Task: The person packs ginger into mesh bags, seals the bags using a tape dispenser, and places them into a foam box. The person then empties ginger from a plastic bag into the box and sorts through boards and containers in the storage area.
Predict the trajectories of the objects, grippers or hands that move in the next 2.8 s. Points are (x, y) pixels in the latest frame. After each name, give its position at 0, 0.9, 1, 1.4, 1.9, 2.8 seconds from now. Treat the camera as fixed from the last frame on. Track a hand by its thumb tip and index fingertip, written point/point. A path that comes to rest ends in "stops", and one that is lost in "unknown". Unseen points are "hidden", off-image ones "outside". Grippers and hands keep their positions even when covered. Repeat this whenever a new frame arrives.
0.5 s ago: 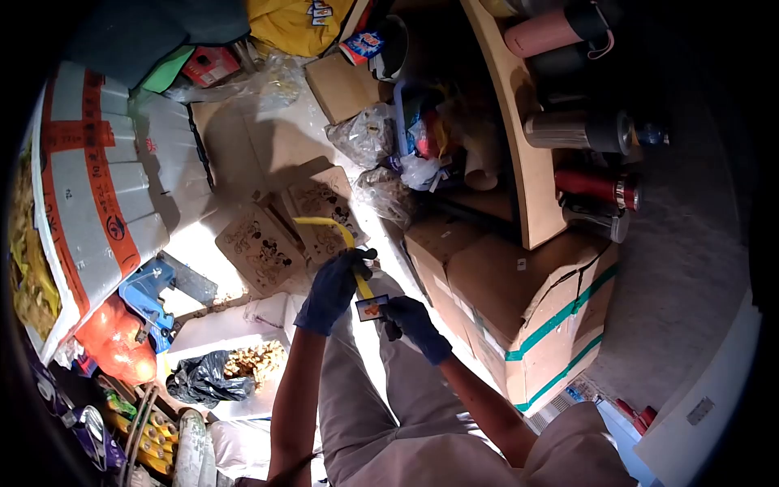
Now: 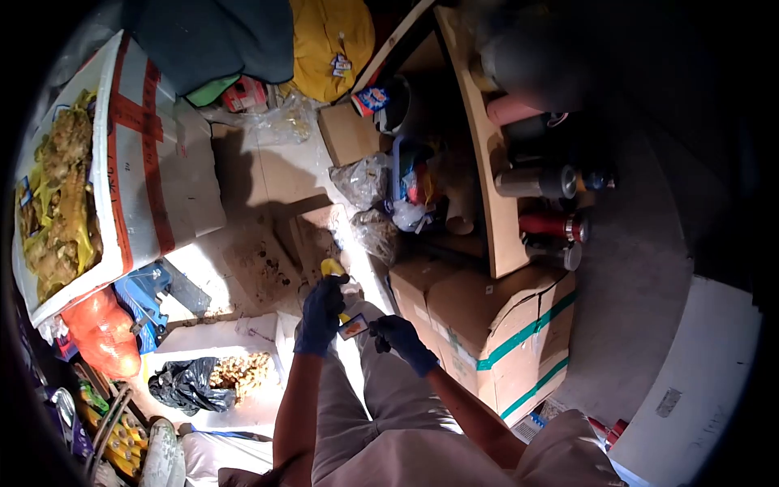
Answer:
yellow mesh bag with handle and label: (340, 295) (360, 225) (365, 225) (368, 218) (374, 212) (371, 208)
clear plastic bag: hidden (458, 158) (470, 159) (442, 158) stops
left hand: (333, 284)/(346, 285) (368, 236)/(373, 227) (373, 236)/(376, 228) (376, 230)/(380, 223) (377, 216)/(385, 217) (376, 210)/(382, 210)
right hand: (373, 323)/(372, 333) (469, 172)/(473, 172) (478, 170)/(484, 170) (440, 177)/(447, 167) (434, 183)/(439, 176) (434, 188)/(430, 186)

